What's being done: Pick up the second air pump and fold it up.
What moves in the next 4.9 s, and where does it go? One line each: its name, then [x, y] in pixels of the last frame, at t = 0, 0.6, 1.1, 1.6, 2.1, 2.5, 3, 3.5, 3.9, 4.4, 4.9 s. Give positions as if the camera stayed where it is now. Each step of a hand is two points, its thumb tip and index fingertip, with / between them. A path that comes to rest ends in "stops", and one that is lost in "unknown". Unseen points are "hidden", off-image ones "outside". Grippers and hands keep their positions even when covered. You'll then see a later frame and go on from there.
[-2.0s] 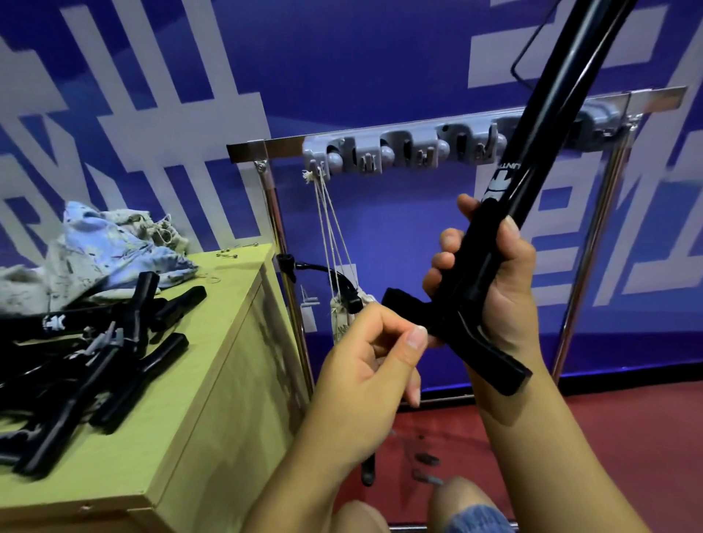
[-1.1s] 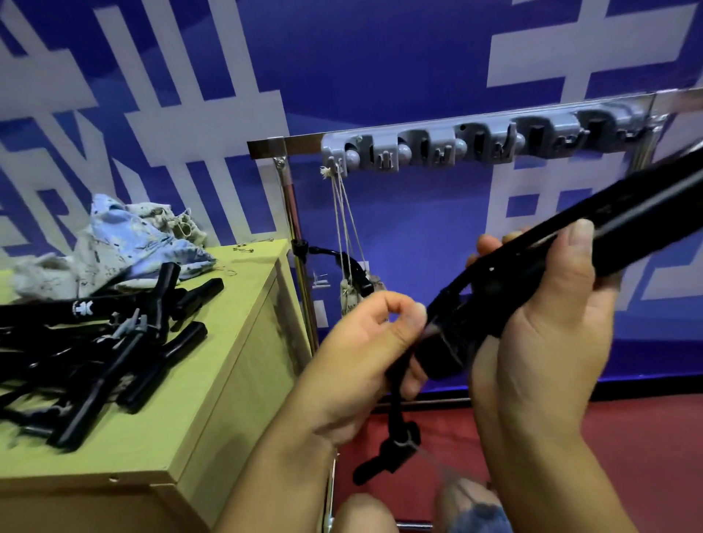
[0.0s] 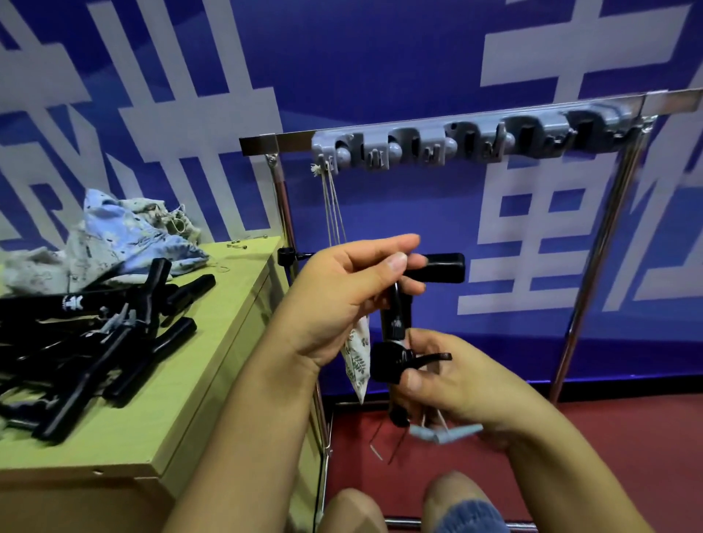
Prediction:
black hand air pump with hose: [400, 324] [381, 413] [395, 407] [379, 390] [366, 334] [354, 290] [349, 296] [359, 325] [386, 397] [374, 398] [372, 396]
small metal inflation needle: hidden hidden hidden hidden hidden hidden hidden [214, 88] [281, 287] [284, 289] [304, 291]
left hand: [403, 264]/[422, 243] [386, 280]/[415, 335] [350, 314]/[374, 321] [322, 294]/[320, 309] [204, 243]/[211, 248] [247, 266]/[247, 258] [245, 256]/[247, 253] [214, 100]/[210, 84] [299, 309]/[286, 283] [290, 310]/[282, 294] [318, 308]/[299, 261]
right hand: [402, 389]/[371, 365] [371, 338]/[333, 331] [378, 305]/[333, 298] [320, 281]/[325, 303] [323, 241]/[323, 256] [331, 238]/[329, 255] [332, 246]/[330, 261] [340, 247]/[331, 258] [337, 263]/[332, 272] [326, 268]/[319, 279] [320, 272]/[315, 282]

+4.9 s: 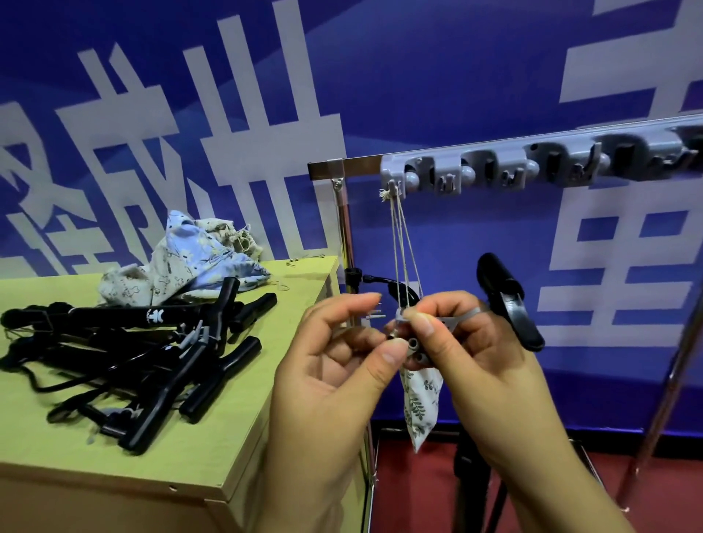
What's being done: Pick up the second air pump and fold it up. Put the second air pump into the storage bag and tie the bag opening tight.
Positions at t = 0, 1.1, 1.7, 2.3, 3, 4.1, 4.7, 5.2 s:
black hand air pump with hose: [471, 462] [469, 410] [406, 329] [377, 267] [414, 197] [538, 235] [523, 269] [495, 262]
cream printed drawstring bag: [143, 280] [143, 280] [143, 280] [141, 271] [207, 137] [482, 422] [448, 417] [448, 439]
small metal inflation needle: [393, 333] [362, 239] hidden hidden hidden hidden hidden hidden
left hand: [412, 356]/[392, 302] [501, 453]/[469, 379] [400, 230]/[401, 247] [170, 285]/[160, 284] [114, 12]/outside [461, 333]/[467, 342] [500, 350]/[489, 353] [445, 352]/[459, 343]
right hand: [407, 312]/[401, 322] [370, 234]/[364, 247] [388, 385]/[374, 353] [350, 315]/[364, 311] [382, 278]/[375, 259] [478, 318]/[513, 283] [492, 319]/[490, 317] [452, 347]/[473, 328]

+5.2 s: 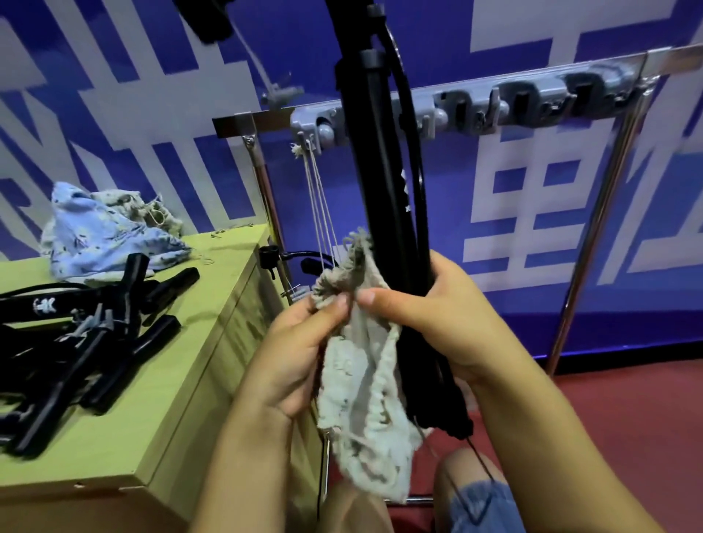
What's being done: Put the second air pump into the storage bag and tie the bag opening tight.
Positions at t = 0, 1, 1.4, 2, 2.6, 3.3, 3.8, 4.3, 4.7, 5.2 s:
black hand air pump with hose: [390, 209] [482, 120] [509, 92] [514, 185] [367, 282] [399, 355] [449, 296] [370, 297] [338, 327] [369, 356]
cream printed drawstring bag: [365, 385] [379, 402] [436, 430] [409, 388] [402, 420] [422, 495] [416, 395] [409, 403] [350, 410] [411, 449]
left hand: [353, 303]/[369, 294] [352, 331]/[374, 338] [407, 355]/[427, 363] [389, 306]/[395, 283] [397, 296]/[389, 275] [377, 337]/[372, 255] [356, 344]/[360, 348] [243, 306]/[283, 277] [244, 307]/[253, 261] [265, 311]/[289, 275]
right hand: [356, 297]/[374, 276] [474, 140]/[469, 151] [455, 99]/[462, 76] [424, 253]/[414, 245] [396, 353]/[417, 342] [382, 332]/[379, 320] [451, 249]/[447, 246] [468, 261]/[473, 267] [445, 280]/[452, 300] [410, 263]/[433, 304]

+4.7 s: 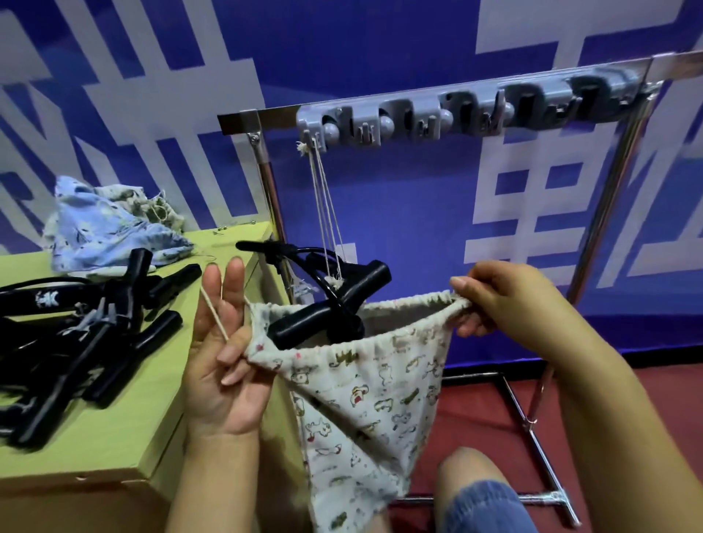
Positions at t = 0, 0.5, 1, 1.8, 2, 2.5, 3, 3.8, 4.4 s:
black hand air pump with hose: [344, 324] [376, 352] [365, 292] [343, 289] [345, 287] [345, 290] [333, 318] [351, 299] [360, 288]
cream printed drawstring bag: [357, 407] [420, 445] [429, 445] [404, 449] [414, 448] [405, 444] [365, 408] [393, 420] [381, 368]
left hand: [250, 303]/[260, 256] [274, 306]/[297, 271] [372, 324]/[378, 328] [360, 333]/[358, 348] [365, 334]/[363, 350] [364, 327]/[371, 337] [205, 278]/[222, 253] [151, 281]/[212, 247] [143, 297]/[159, 284]
right hand: [451, 279]/[457, 299] [417, 261]/[440, 302] [387, 287]/[397, 316] [393, 296]/[399, 321] [413, 259]/[413, 299] [369, 297]/[387, 315] [488, 246]/[441, 239] [534, 217]/[439, 234] [518, 219]/[465, 249]

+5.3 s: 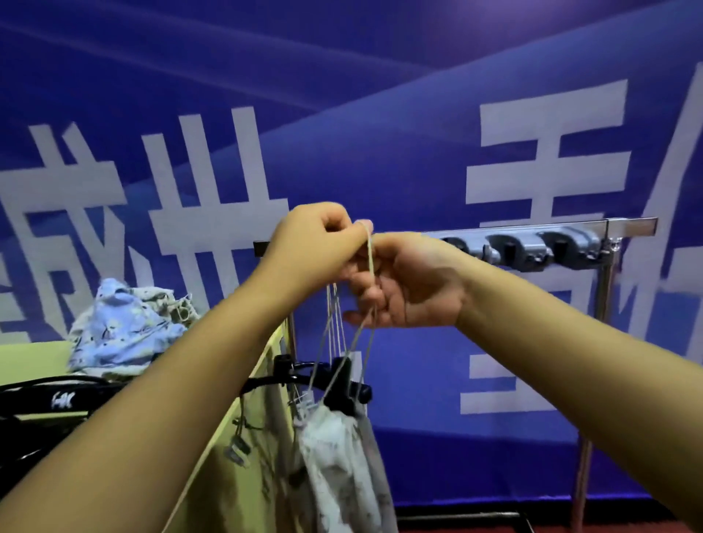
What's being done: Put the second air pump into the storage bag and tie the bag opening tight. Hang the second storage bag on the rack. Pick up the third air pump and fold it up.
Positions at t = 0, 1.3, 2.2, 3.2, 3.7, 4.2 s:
black hand air pump with hose: [341, 390] [362, 396] hidden hidden [374, 382] [374, 382]
cream printed drawstring bag: [341, 473] [392, 441] hidden hidden [382, 452] [382, 452]
black hand air pump with hose: [27, 440] [27, 440] [14, 461] outside [86, 220] [315, 307]
right hand: [349, 249]/[340, 274] [383, 275]/[378, 289] [66, 494]/[12, 505] [25, 340]/[3, 354] [198, 282]/[170, 287] [456, 372]/[402, 382]

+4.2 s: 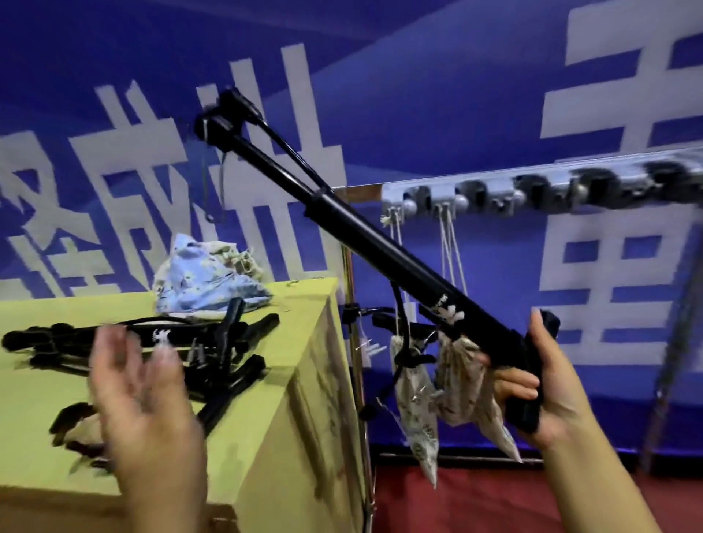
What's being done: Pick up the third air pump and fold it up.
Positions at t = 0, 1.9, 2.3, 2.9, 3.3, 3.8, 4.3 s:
black hand air pump with hose: [379, 253] [488, 236] [507, 235] [579, 236] [621, 248] [653, 319] [539, 387]
left hand: [144, 329]/[99, 308] [548, 238]/[510, 206] [541, 252]/[500, 232] [468, 386]/[471, 391] [485, 377]/[479, 412] [492, 377]/[499, 414] [498, 336]/[506, 329]
right hand: [542, 310]/[477, 322] [484, 348]/[476, 357] [477, 354]/[469, 332] [523, 317]/[502, 304] [560, 308]/[524, 310] [580, 321]/[548, 329] [534, 422]/[479, 428]

